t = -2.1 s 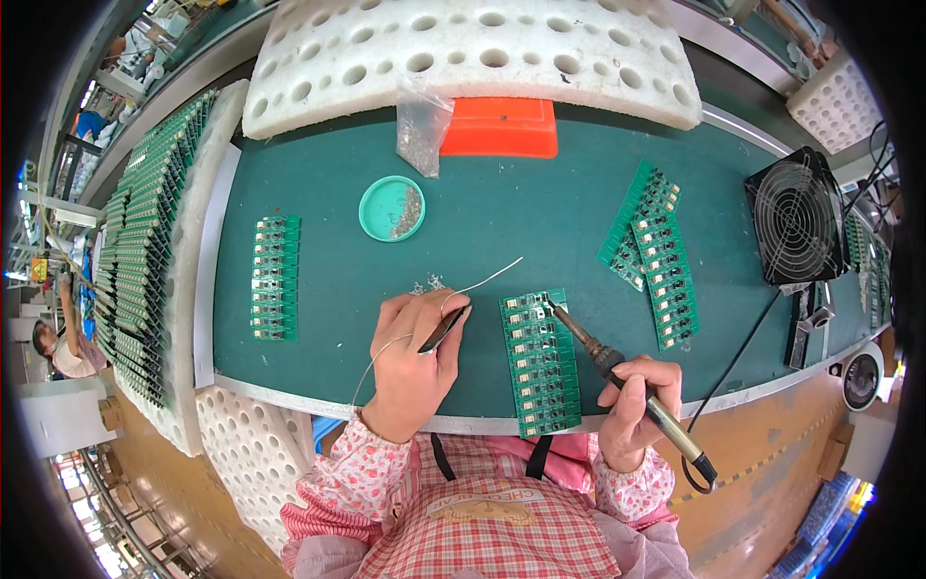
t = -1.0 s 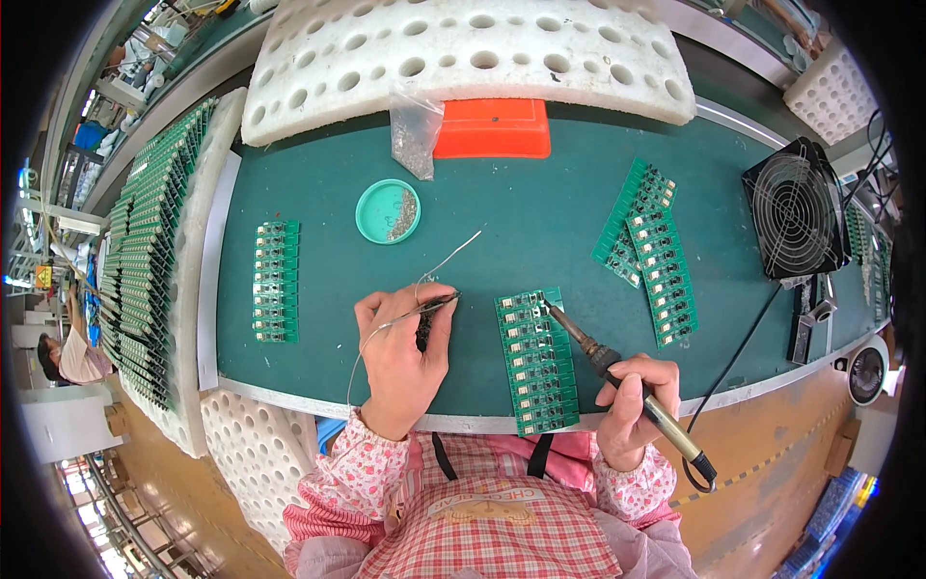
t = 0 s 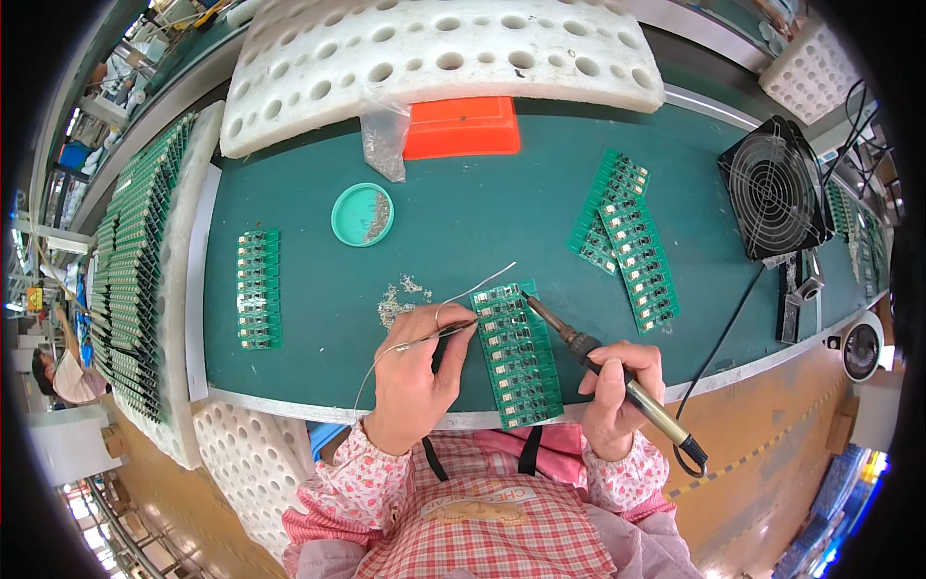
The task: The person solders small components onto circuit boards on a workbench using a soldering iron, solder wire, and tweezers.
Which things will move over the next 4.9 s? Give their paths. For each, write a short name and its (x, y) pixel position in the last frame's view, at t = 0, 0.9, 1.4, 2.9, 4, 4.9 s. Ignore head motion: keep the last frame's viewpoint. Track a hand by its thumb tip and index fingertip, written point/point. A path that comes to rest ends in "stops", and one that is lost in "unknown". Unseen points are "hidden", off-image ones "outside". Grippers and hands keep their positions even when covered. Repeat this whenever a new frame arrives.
soldering iron: (615, 375) (618, 377) (629, 378) (568, 396) (613, 390) (611, 384)
metal tweezers: (438, 334) (451, 337) (452, 337) (459, 337) (394, 328) (405, 318)
solder wire: (434, 317) (444, 323) (446, 322) (449, 327) (385, 312) (395, 305)
left hand: (458, 328)/(463, 321) (472, 327)/(472, 319) (473, 329)/(476, 317) (475, 331)/(479, 317) (426, 325)/(421, 319) (431, 317)/(426, 313)
right hand: (602, 357)/(600, 352) (604, 364)/(600, 359) (642, 400)/(635, 373) (534, 379)/(545, 376) (600, 372)/(597, 369) (599, 371)/(598, 364)

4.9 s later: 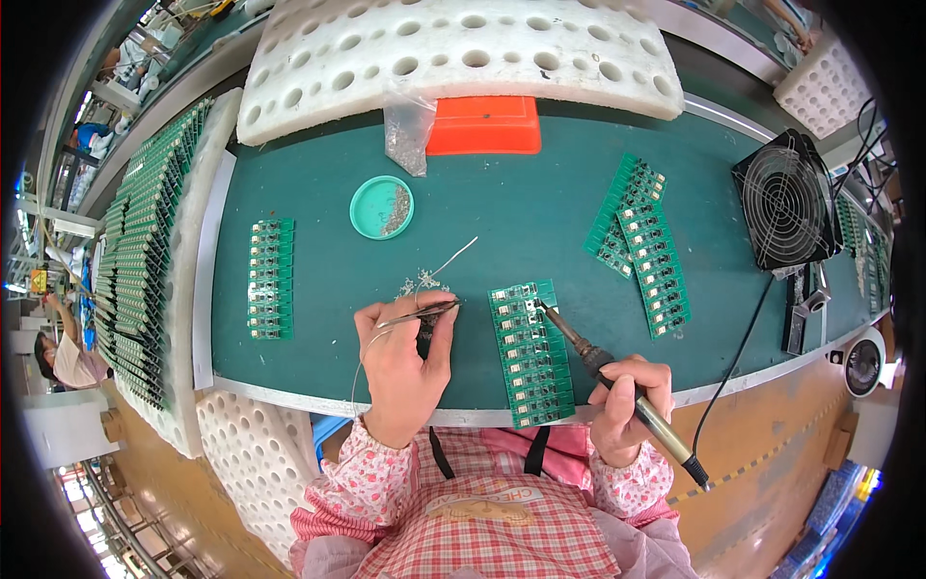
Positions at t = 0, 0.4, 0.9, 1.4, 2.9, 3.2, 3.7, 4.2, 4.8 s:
soldering iron: (624, 386) (623, 386) (623, 386) (624, 386) (626, 389) (626, 400) (620, 403) (621, 406) (633, 405)
metal tweezers: (421, 313) (423, 314) (424, 317) (422, 320) (421, 323) (451, 347) (461, 348) stops
solder wire: (411, 300) (414, 301) (416, 301) (413, 304) (416, 307) (447, 329) (457, 335) stops
left hand: (447, 313)/(442, 308) (451, 313)/(446, 309) (449, 312)/(446, 308) (445, 315)/(441, 318) (447, 317)/(444, 316) (475, 339)/(480, 330) (483, 340)/(486, 330) stops
right hand: (613, 373)/(611, 366) (613, 373)/(610, 368) (613, 373)/(610, 368) (611, 376)/(611, 371) (612, 376)/(612, 370) (615, 389)/(612, 385) (606, 389)/(603, 385) (606, 392)/(603, 388) (631, 409)/(625, 388)

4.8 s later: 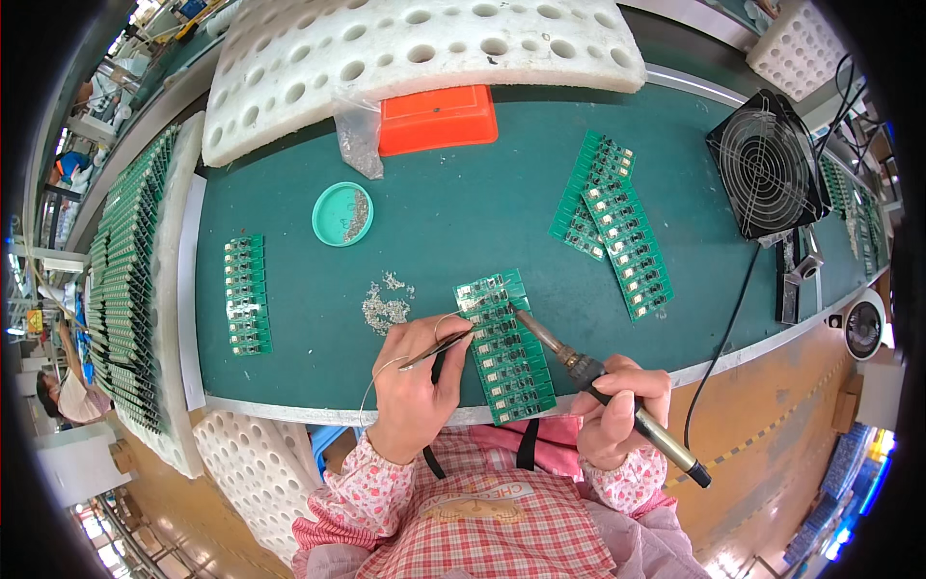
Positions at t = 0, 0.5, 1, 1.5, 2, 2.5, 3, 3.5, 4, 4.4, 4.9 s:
soldering iron: (613, 394) (616, 386) (615, 385) (587, 390) (565, 402) (585, 408) (574, 372) (529, 333) (543, 344) (547, 347) (549, 349)
metal tweezers: (437, 349) (438, 348) (438, 348) (441, 347) (443, 347) (442, 348) (411, 351) (374, 340) (393, 347) (374, 348) (375, 350)
solder wire: (431, 333) (432, 332) (432, 332) (435, 333) (436, 333) (435, 334) (402, 335) (367, 326) (384, 334) (365, 334) (367, 336)
green circuit board panel: (506, 346) (506, 346) (506, 346) (506, 346) (506, 346) (506, 346) (506, 346) (493, 328) stops
left hand: (458, 337)/(460, 328) (461, 339)/(462, 326) (463, 338)/(464, 326) (462, 338)/(463, 327) (464, 337)/(463, 329) (464, 338)/(463, 328) (435, 340)/(439, 329) (403, 338)/(397, 331) (412, 341)/(408, 336) (398, 343)/(398, 334) (399, 343)/(397, 335)
right hand: (610, 398)/(604, 376) (626, 414)/(624, 380) (622, 410)/(622, 380) (560, 374)/(563, 374) (532, 385)/(538, 383) (554, 391)/(564, 385) (544, 374)/(557, 353) (498, 357)/(511, 304) (512, 357)/(527, 316) (515, 360)/(532, 321) (516, 362)/(536, 323)

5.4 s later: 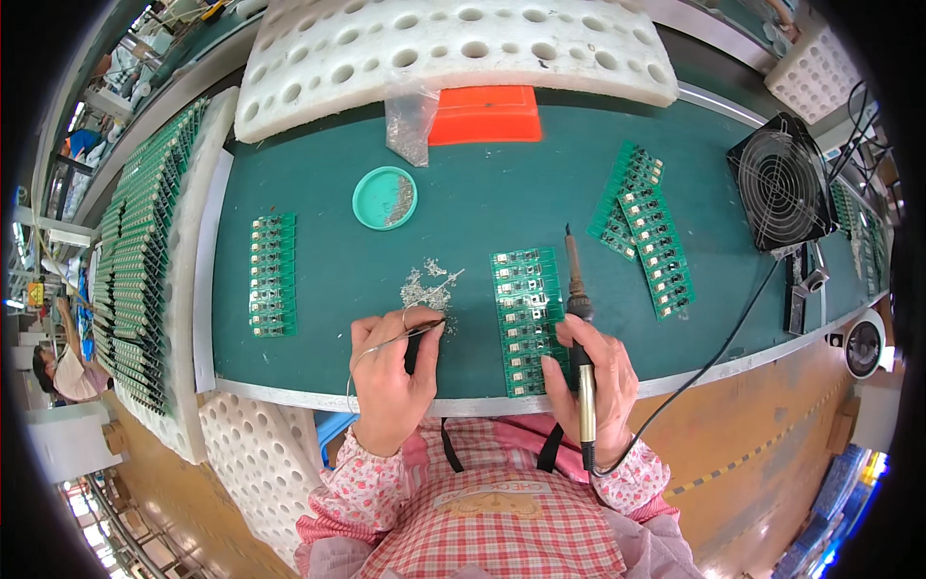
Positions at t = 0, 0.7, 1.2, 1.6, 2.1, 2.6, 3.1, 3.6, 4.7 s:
soldering iron: (582, 343) (613, 359) (610, 362) (610, 363) (635, 382) (637, 382) (615, 387) (596, 388) (576, 349)
metal tweezers: (407, 334) (461, 310) (466, 327) (467, 328) (468, 325) (469, 327) (471, 326) (475, 326) (456, 324)
solder wire: (399, 320) (456, 298) (461, 312) (461, 313) (463, 310) (463, 312) (465, 312) (467, 313) (448, 309)
left hand: (433, 329)/(434, 320) (479, 308)/(484, 300) (490, 325)/(495, 310) (492, 322)/(494, 308) (493, 321)/(495, 307) (494, 323)/(496, 306) (489, 322)/(494, 308) (493, 322)/(498, 305) (485, 326)/(485, 310)
right hand: (548, 356)/(574, 317) (586, 362)/(601, 344) (583, 363)/(599, 346) (582, 364)/(598, 347) (625, 397)/(628, 366) (634, 410)/(635, 378) (583, 374)/(587, 366) (565, 374)/(572, 364) (544, 374)/(562, 328)

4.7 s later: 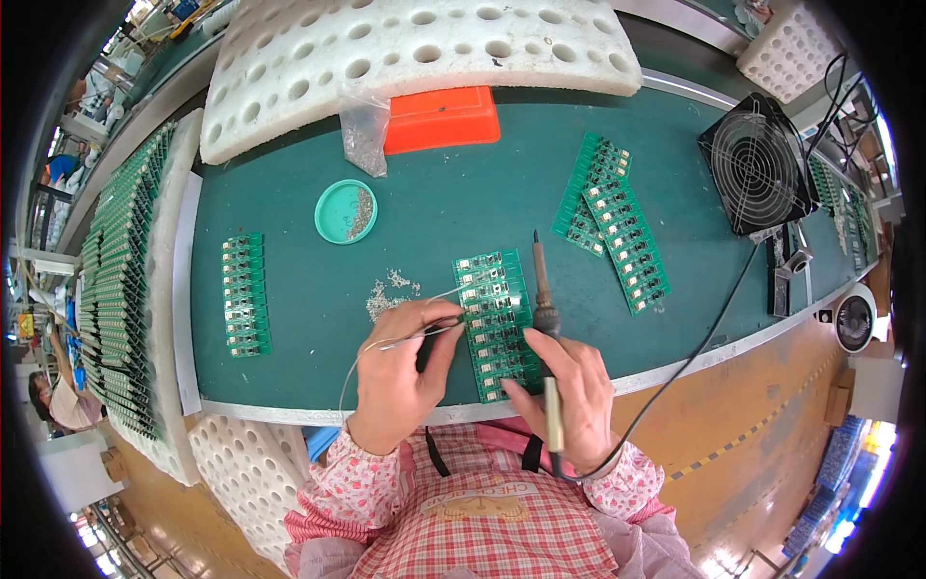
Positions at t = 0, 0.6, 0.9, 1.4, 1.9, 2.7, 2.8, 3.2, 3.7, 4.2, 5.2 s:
soldering iron: (550, 350) (562, 332) (562, 334) (562, 336) (558, 336) (559, 338) (568, 340) (600, 355) stops
metal tweezers: (425, 333) (376, 338) (377, 338) (377, 337) (430, 321) (436, 322) (436, 322) (419, 326) (408, 323) (412, 323) (436, 323)
solder wire: (417, 318) (368, 322) (369, 323) (371, 321) (423, 311) (428, 310) (427, 310) (414, 310) (402, 307) (405, 308) (431, 310)
green circuit board panel: (499, 326) (498, 300) stops
left hand: (456, 332)/(453, 317) (404, 333)/(401, 327) (401, 331)/(404, 321) (405, 329)/(402, 325) (452, 319)/(455, 308) (457, 316)/(461, 306) (456, 317)/(460, 306) (447, 318)/(446, 308) (434, 318)/(436, 311) (438, 317)/(438, 310) (458, 315)/(460, 305)
right hand: (519, 376)/(533, 331) (529, 348)/(550, 304) (529, 348)/(550, 304) (529, 350)/(549, 306) (527, 352)/(548, 307) (526, 356)/(549, 309) (530, 356)/(555, 315) (569, 357)/(587, 343) stops

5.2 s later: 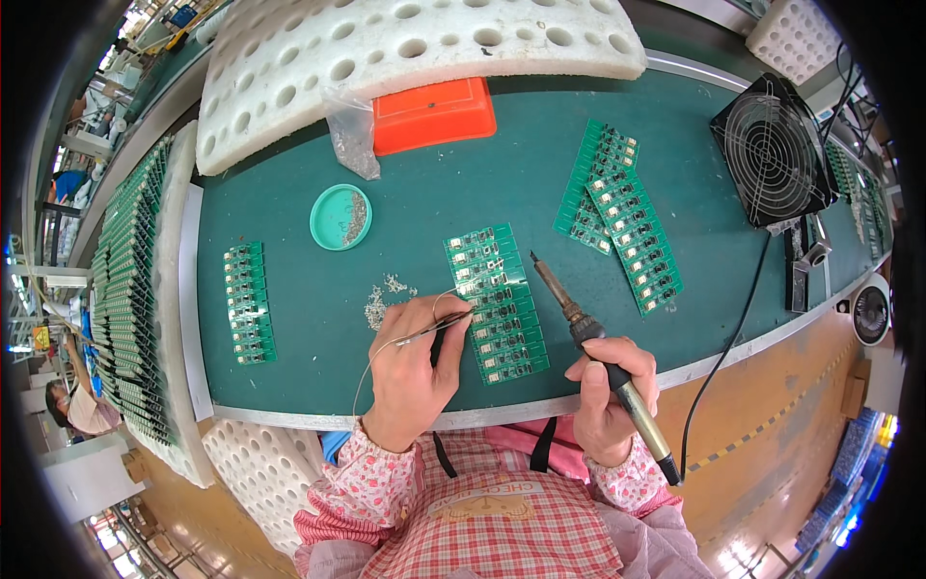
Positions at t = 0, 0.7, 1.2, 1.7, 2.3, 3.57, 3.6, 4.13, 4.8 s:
soldering iron: (606, 360) (609, 373) (610, 380) (588, 372) (566, 385) (611, 387) stops
metal tweezers: (435, 327) (436, 326) (438, 327) (441, 327) (442, 327) (378, 342) stops
solder wire: (430, 314) (430, 314) (431, 315) (433, 317) (435, 317) (370, 328) stops
left hand: (458, 318)/(459, 308) (460, 320)/(461, 310) (461, 321)/(460, 312) (461, 320)/(462, 310) (462, 321)/(462, 314) (401, 334)/(401, 327) (402, 334)/(402, 327) (404, 333)/(396, 332) (406, 332)/(405, 328)
right hand: (576, 361)/(591, 344) (596, 402)/(599, 373) (596, 398)/(595, 376) (553, 361)/(555, 353) (530, 369)/(531, 365) (595, 387)/(594, 372) stops

